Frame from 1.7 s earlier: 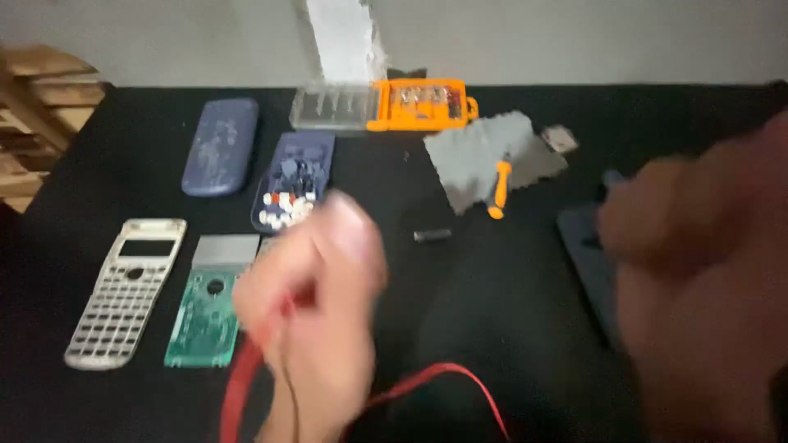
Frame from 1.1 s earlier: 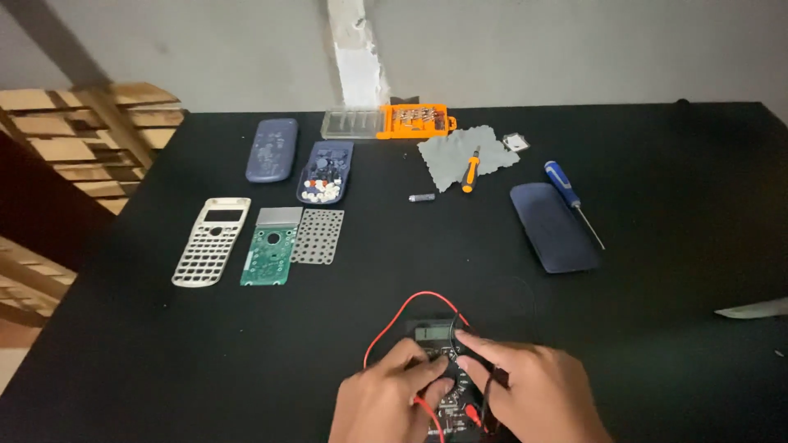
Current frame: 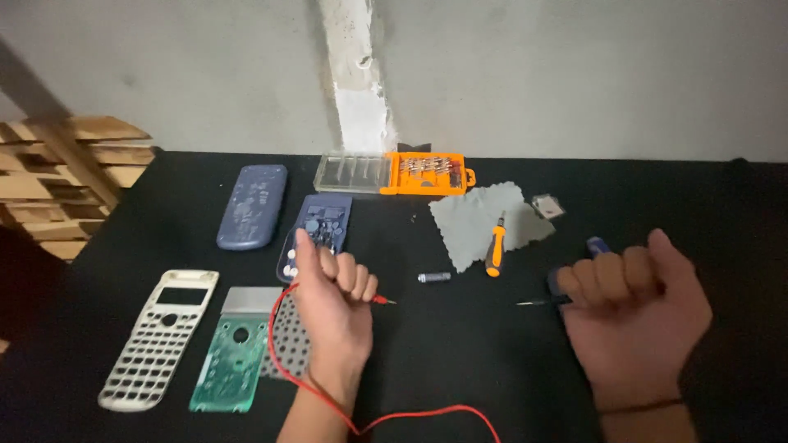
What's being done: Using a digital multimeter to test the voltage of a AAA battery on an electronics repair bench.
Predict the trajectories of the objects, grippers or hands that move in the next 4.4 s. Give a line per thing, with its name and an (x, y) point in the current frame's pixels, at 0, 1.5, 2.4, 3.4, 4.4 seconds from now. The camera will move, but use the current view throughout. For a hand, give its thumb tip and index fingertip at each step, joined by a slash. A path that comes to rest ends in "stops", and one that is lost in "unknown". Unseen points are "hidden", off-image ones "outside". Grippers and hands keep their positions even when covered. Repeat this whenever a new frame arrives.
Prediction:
red multimeter probe: (367, 297) (395, 270) stops
black multimeter probe: (557, 299) (473, 258) (472, 263) (471, 265) (466, 261)
left hand: (301, 234)/(324, 288) (341, 220)/(363, 261) stops
right hand: (647, 234)/(649, 305) (515, 206)/(521, 246) (518, 208)/(527, 251) (516, 209)/(526, 251) (512, 204)/(518, 246)

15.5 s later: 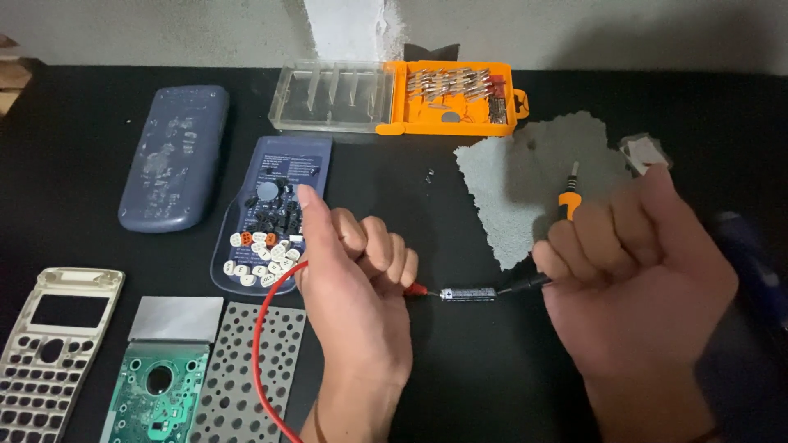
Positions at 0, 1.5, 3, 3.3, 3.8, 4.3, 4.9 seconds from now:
left hand: (310, 191)/(348, 266) (311, 192)/(353, 265) (293, 194)/(338, 272) stops

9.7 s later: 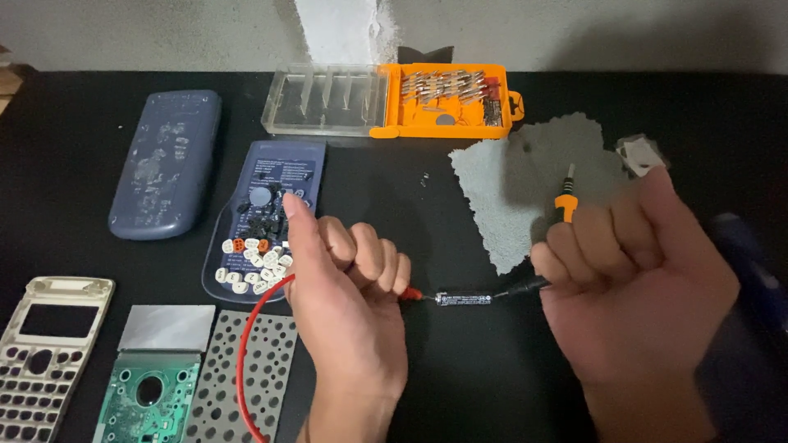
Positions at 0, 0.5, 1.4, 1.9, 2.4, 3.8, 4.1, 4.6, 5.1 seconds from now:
red multimeter probe: (404, 293) (403, 292) (405, 292) (406, 293) (406, 294) hidden outside outside outside
black multimeter probe: (532, 285) (531, 284) (534, 284) (535, 285) (535, 286) hidden outside outside hidden
AAA battery: (464, 299) (464, 298) (466, 298) (466, 300) (466, 300) (473, 330) stops
left hand: (293, 200)/(334, 278) (294, 203)/(334, 279) (296, 202)/(335, 280) (297, 204)/(338, 281) (296, 202)/(338, 280) outside outside outside outside
right hand: (644, 171)/(645, 267) (644, 172)/(645, 269) (645, 172)/(642, 265) (646, 173)/(639, 265) (648, 176)/(641, 268) outside outside outside outside

